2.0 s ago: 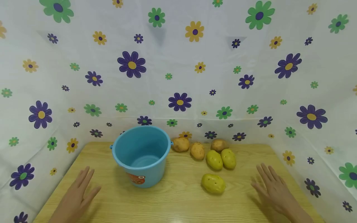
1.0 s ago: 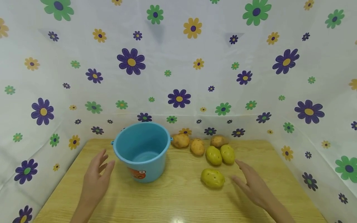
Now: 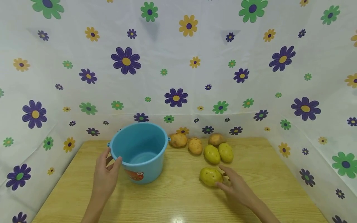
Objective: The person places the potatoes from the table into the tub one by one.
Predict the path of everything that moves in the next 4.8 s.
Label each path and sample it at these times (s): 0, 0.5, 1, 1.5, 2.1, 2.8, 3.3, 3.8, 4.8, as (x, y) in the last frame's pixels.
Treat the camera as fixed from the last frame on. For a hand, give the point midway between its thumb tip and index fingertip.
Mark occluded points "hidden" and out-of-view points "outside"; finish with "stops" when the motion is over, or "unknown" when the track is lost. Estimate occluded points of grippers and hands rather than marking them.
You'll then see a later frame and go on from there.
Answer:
large yellow-green potato: (211, 177) (211, 177) (211, 176) (212, 176) (216, 170) (220, 157) (222, 147) (224, 138) (212, 136)
right hand: (216, 172) (213, 174) (214, 174) (214, 174) (219, 168) (223, 156) (224, 147) (228, 138) (214, 135)

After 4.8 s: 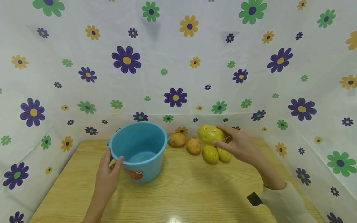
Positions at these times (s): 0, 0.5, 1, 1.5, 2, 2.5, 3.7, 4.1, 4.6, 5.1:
large yellow-green potato: (211, 135) (192, 137) (174, 136) (163, 134) (156, 133) (148, 134) (144, 155) stops
right hand: (214, 135) (196, 136) (178, 134) (165, 132) (158, 133) (150, 134) (137, 139) (145, 136) (168, 131) (194, 131)

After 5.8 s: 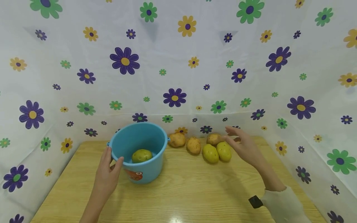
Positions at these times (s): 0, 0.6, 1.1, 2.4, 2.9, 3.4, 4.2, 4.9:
right hand: (224, 132) (238, 134) (239, 138) (228, 150) (226, 151) (225, 151) (226, 152) (231, 151)

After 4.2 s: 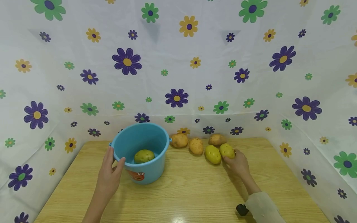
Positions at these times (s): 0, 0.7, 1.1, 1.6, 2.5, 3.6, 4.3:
yellow-green potato: (227, 152) (232, 151) (234, 148) (236, 144) (231, 140) (209, 135) (188, 133)
right hand: (229, 153) (234, 152) (236, 150) (236, 145) (232, 142) (210, 136) (190, 133)

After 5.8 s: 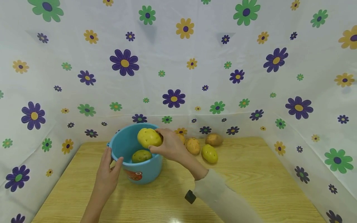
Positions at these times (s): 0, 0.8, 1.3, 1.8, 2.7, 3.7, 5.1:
yellow-green potato: (150, 138) (134, 144) (130, 145) (140, 156) stops
right hand: (153, 139) (139, 143) (135, 144) (136, 143) (148, 139) (174, 134) (216, 136)

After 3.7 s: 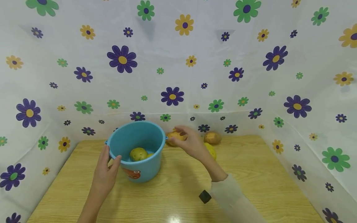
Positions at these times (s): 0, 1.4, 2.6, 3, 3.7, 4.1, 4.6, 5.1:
right hand: (173, 133) (214, 135) (216, 144) (214, 148) (211, 151) stops

